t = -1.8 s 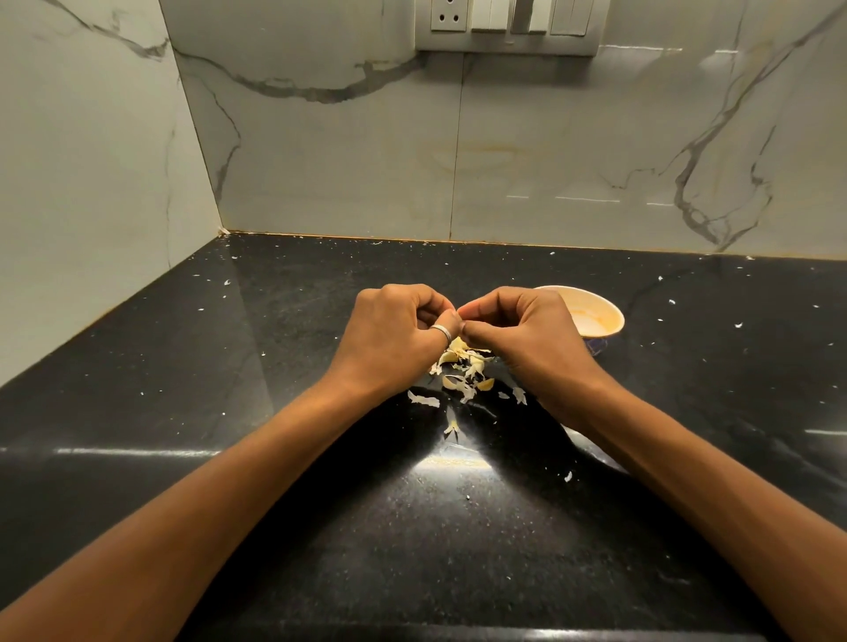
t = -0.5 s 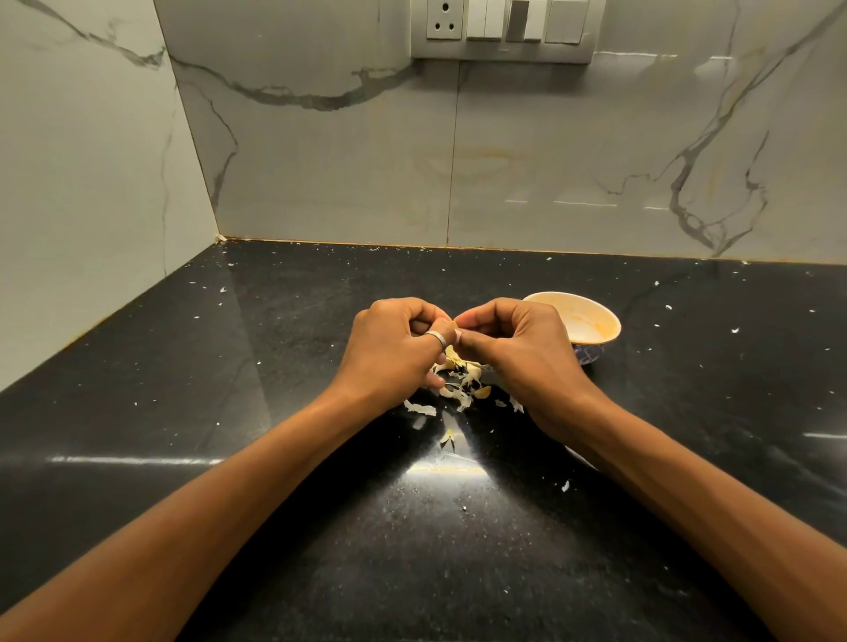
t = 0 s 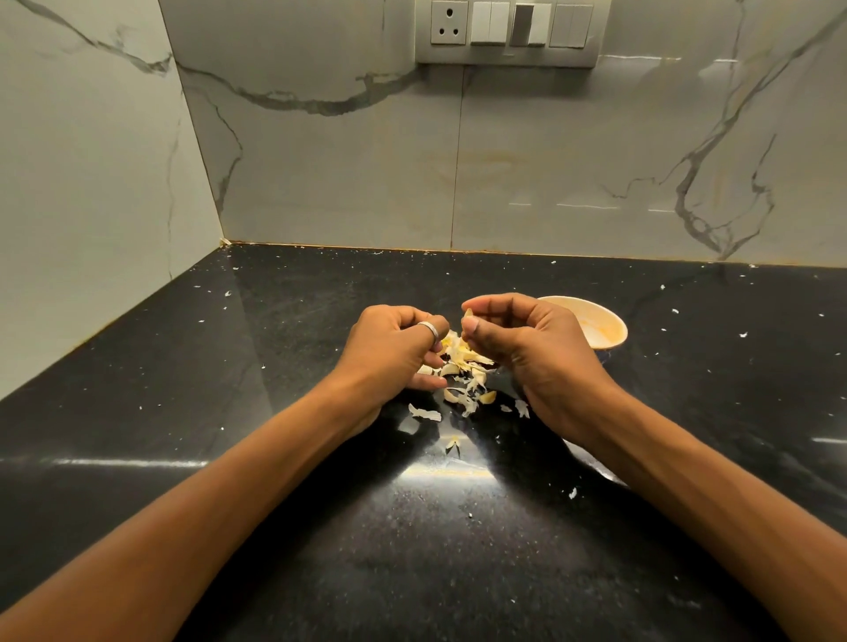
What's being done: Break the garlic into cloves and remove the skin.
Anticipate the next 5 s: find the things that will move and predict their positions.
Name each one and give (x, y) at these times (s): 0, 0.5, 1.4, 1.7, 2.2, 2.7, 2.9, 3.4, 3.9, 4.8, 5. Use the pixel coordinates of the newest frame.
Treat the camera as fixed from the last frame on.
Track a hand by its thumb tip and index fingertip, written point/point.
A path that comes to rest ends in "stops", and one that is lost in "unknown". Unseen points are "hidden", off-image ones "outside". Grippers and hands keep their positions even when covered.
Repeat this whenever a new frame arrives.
small garlic clove: (468, 315) (467, 318) (460, 321) (462, 322) (465, 321) (543, 277) (576, 295) hidden hidden hidden hidden
left hand: (442, 324)/(448, 338) (434, 318)/(449, 313) (456, 317)/(457, 320) (453, 320)/(457, 326) (451, 318)/(454, 326) (460, 325)/(442, 323) (454, 335)/(422, 334) (410, 324)/(425, 322) (403, 311)/(399, 317) (426, 340)/(450, 316) (446, 339)/(447, 328)
right hand: (466, 330)/(465, 312) (473, 317)/(470, 309) (465, 330)/(463, 320) (464, 334)/(464, 327) (472, 331)/(460, 319) (556, 269)/(539, 271) (588, 285)/(569, 290) (581, 299)/(572, 299) (449, 322)/(437, 323) (434, 322)/(435, 326) (443, 319)/(439, 320)

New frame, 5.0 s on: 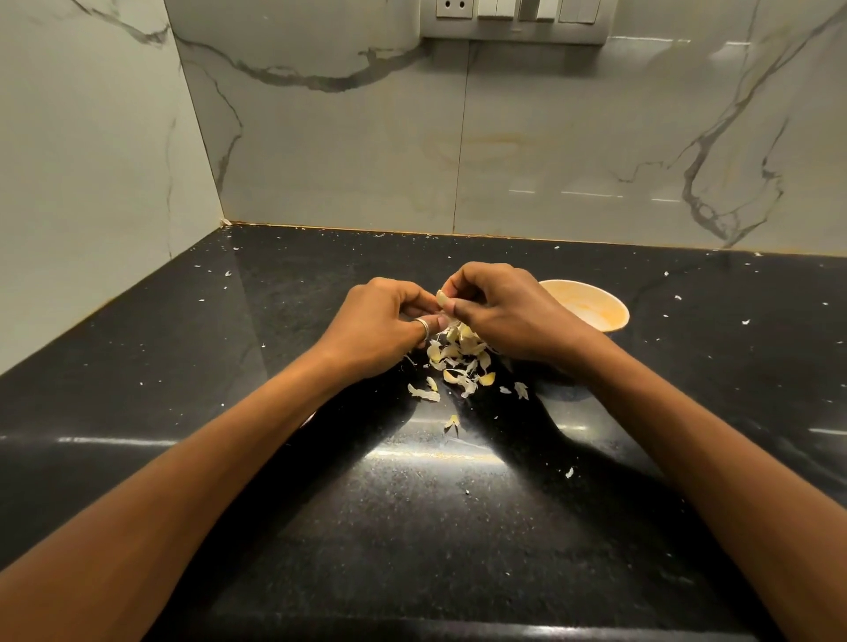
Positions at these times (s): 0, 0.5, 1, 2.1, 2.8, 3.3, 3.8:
left hand: (446, 320)/(447, 310) (443, 313)/(433, 302) (435, 306)/(438, 297) (441, 304)/(441, 295) (444, 305)/(444, 297) (434, 292)/(439, 285) (434, 294)/(443, 285)

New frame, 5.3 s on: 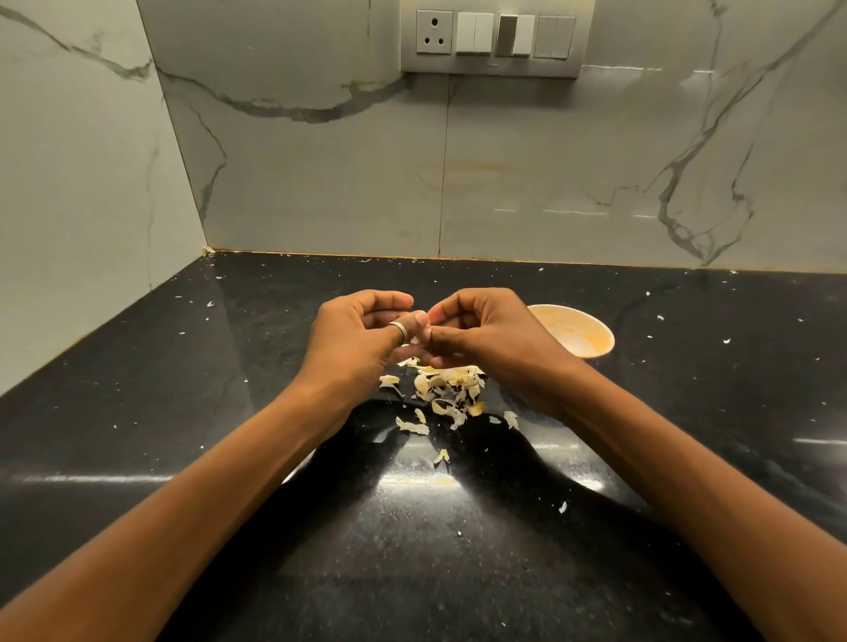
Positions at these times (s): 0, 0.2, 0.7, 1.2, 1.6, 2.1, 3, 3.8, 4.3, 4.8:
left hand: (423, 320)/(412, 302) (419, 326)/(411, 305) (424, 333)/(416, 313) (418, 338)/(415, 312) (427, 339)/(417, 312) (418, 346)/(415, 317) (408, 332)/(414, 327) (413, 328)/(423, 331) (418, 328)/(424, 334) (414, 331)/(418, 341)
right hand: (426, 336)/(428, 329) (432, 332)/(429, 331) (430, 338)/(433, 328) (431, 339)/(429, 327) (426, 341)/(430, 335) (427, 347)/(428, 341) (428, 343)/(425, 332) (438, 340)/(429, 331) (427, 338)/(422, 326) (424, 332)/(420, 283)

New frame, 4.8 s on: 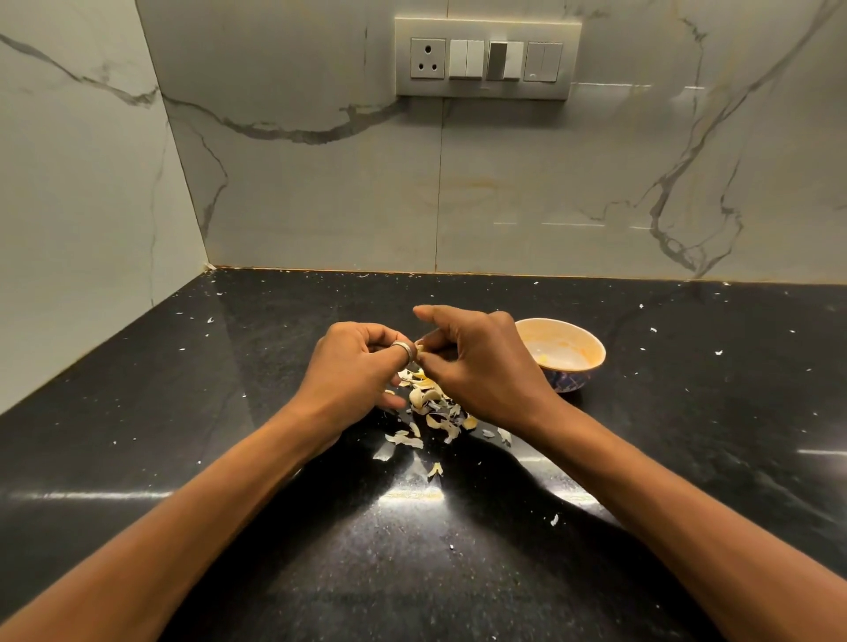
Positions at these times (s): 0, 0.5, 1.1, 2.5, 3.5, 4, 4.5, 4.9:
left hand: (408, 345)/(413, 355) (409, 342)/(419, 348) (413, 350)/(420, 355) (412, 339)/(418, 340) (421, 350)/(428, 347) (419, 347)/(425, 349) stops
right hand: (418, 347)/(414, 299) (421, 344)/(417, 297) (427, 359)/(416, 317) (428, 341)/(427, 329) (430, 337)/(420, 333) (432, 335)/(420, 331) (429, 340)/(418, 338) (429, 342)/(413, 337)

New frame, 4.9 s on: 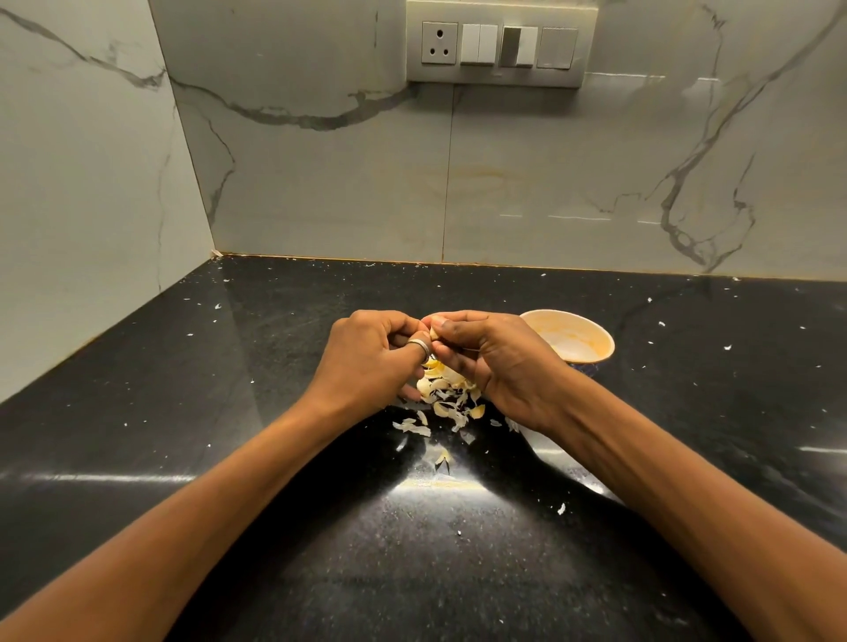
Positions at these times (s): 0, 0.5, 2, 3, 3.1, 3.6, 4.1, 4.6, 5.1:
plump garlic clove: (433, 332) (433, 334) (425, 325) (436, 326) (437, 325) (431, 310) (432, 321) (431, 323) (433, 332)
left hand: (423, 336)/(429, 339) (419, 331)/(423, 334) (416, 325)/(415, 326) (428, 327)/(428, 319) (431, 331)/(432, 319) (426, 327)/(429, 314) (422, 323)/(428, 309) (425, 327)/(426, 321) (426, 336)/(429, 330)

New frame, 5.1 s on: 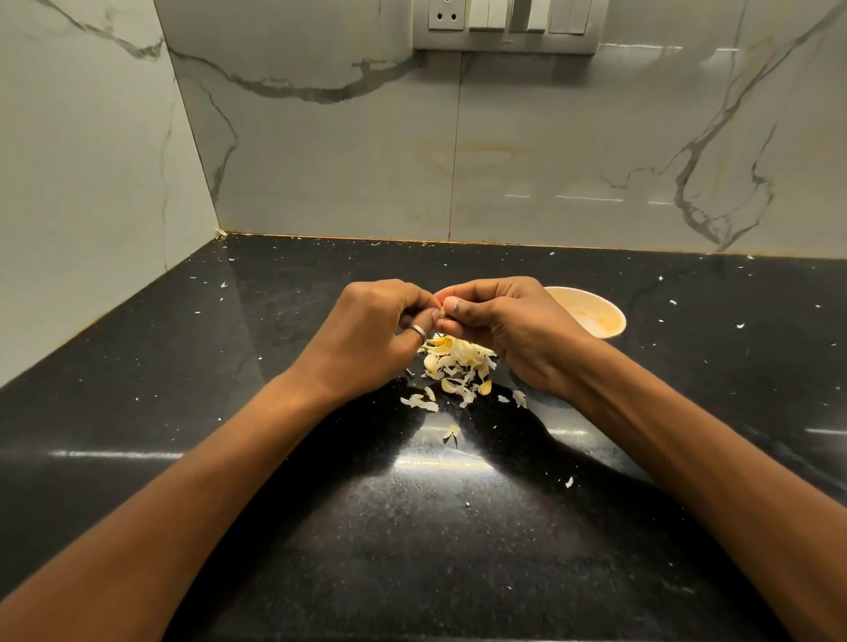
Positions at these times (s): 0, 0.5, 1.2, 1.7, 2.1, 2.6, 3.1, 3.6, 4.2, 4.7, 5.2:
plump garlic clove: (441, 308) (435, 303) (437, 301) (436, 296) (435, 292) (430, 293) (432, 302) (445, 288) (437, 283) (438, 282) (433, 288)
left hand: (434, 312)/(437, 306) (429, 299)/(429, 302) (429, 300)/(433, 296) (429, 299)/(433, 299) (424, 292)/(436, 300) (415, 288)/(427, 293) (418, 290)/(431, 296) (401, 278)/(415, 290) (429, 290)/(431, 279) (426, 291)/(425, 286) (423, 292)/(432, 295)
right hand: (449, 310)/(435, 305) (442, 310)/(427, 301) (447, 301)/(436, 295) (445, 306)/(436, 293) (443, 299)/(439, 284) (433, 297)/(435, 289) (433, 304)/(433, 297) (447, 291)/(447, 284) (452, 294)/(440, 283) (440, 297)/(439, 283) (438, 300)/(433, 282)

